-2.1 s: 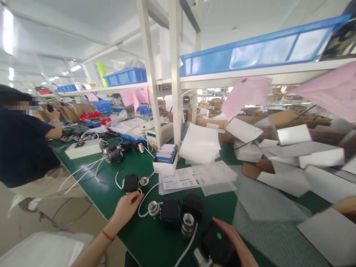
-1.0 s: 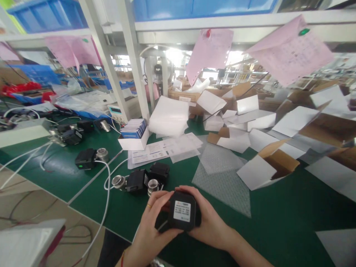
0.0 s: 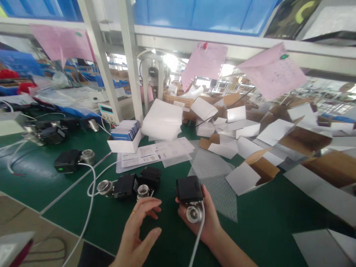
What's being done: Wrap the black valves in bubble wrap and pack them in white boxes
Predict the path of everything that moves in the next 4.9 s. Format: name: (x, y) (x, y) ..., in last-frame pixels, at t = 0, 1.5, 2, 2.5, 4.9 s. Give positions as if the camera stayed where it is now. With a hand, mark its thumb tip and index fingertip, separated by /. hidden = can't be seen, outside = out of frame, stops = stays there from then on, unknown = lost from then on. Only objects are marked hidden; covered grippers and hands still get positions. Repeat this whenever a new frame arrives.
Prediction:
black valve with metal fitting and cable: (190, 195) (174, 212) (171, 222) (194, 211) (162, 234)
left hand: (156, 223)/(160, 206) (170, 218)/(167, 197) (165, 224)/(176, 210) (162, 217)/(172, 201) (168, 244)/(160, 219)
right hand: (199, 185)/(178, 191) (170, 228)/(186, 192) unknown

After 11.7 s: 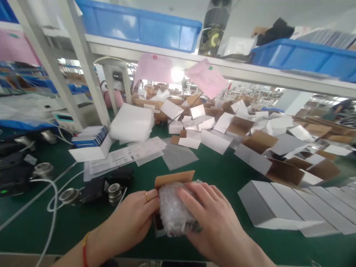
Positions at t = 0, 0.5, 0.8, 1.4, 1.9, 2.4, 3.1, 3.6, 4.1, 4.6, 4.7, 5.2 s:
black valve with metal fitting and cable: (179, 213) (168, 222) (174, 214) (167, 212) hidden hidden hidden hidden hidden hidden hidden hidden
black valve with metal fitting and cable: (120, 181) (120, 181) (120, 181) (120, 181) (120, 181) (120, 181) (120, 181) (120, 181) (120, 181) (141, 185) (148, 190) (150, 229)
bubble wrap sheet: (177, 209) (168, 219) (173, 210) (167, 210) hidden hidden hidden hidden hidden hidden hidden hidden
white cardboard box: (170, 200) (166, 196) (168, 201) (168, 201) (171, 207) (170, 220) (168, 211) (168, 210) (205, 203) (235, 199) stops
left hand: (150, 206)/(161, 214) (154, 223)/(169, 215) (164, 209)/(173, 208) (139, 219)/(150, 210) (161, 228)/(168, 219) (159, 259)/(169, 211) (154, 227)/(167, 226) (155, 227)/(166, 228) (116, 198)/(123, 186) (142, 191)/(141, 172) (150, 195)/(148, 176) (150, 260)/(149, 206)
right hand: (195, 219)/(177, 193) (172, 233)/(164, 209) (184, 224)/(183, 216) (199, 200)/(192, 195) (175, 215)/(168, 202) (175, 254)/(161, 218) (172, 237)/(164, 216) (175, 229)/(166, 219) unknown

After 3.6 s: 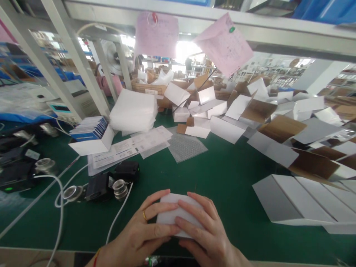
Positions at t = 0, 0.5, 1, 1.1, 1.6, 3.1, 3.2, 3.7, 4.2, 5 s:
black valve with metal fitting and cable: (126, 176) (126, 176) (147, 179) (154, 185) (159, 228) (167, 210) (173, 209) (171, 213) (159, 223) (151, 237)
white cardboard box: (179, 215) (223, 205) (256, 197) stops
left hand: (165, 229)/(178, 233) (120, 197)/(127, 185) (148, 185)/(146, 166) (157, 190)/(154, 170) (161, 262)/(157, 205) (161, 222)/(154, 193) (163, 227)/(157, 191) (164, 224)/(156, 190) (140, 246)/(150, 196) (151, 240)/(151, 211)

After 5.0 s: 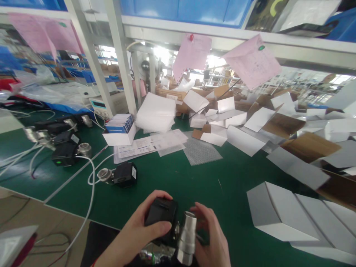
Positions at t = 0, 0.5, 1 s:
black valve with metal fitting and cable: (167, 223) (164, 217) (162, 212)
left hand: (171, 223)/(169, 201) (170, 231)/(168, 203) (166, 219)/(159, 197)
right hand: (194, 228)/(188, 217) (196, 220)/(193, 232) unknown

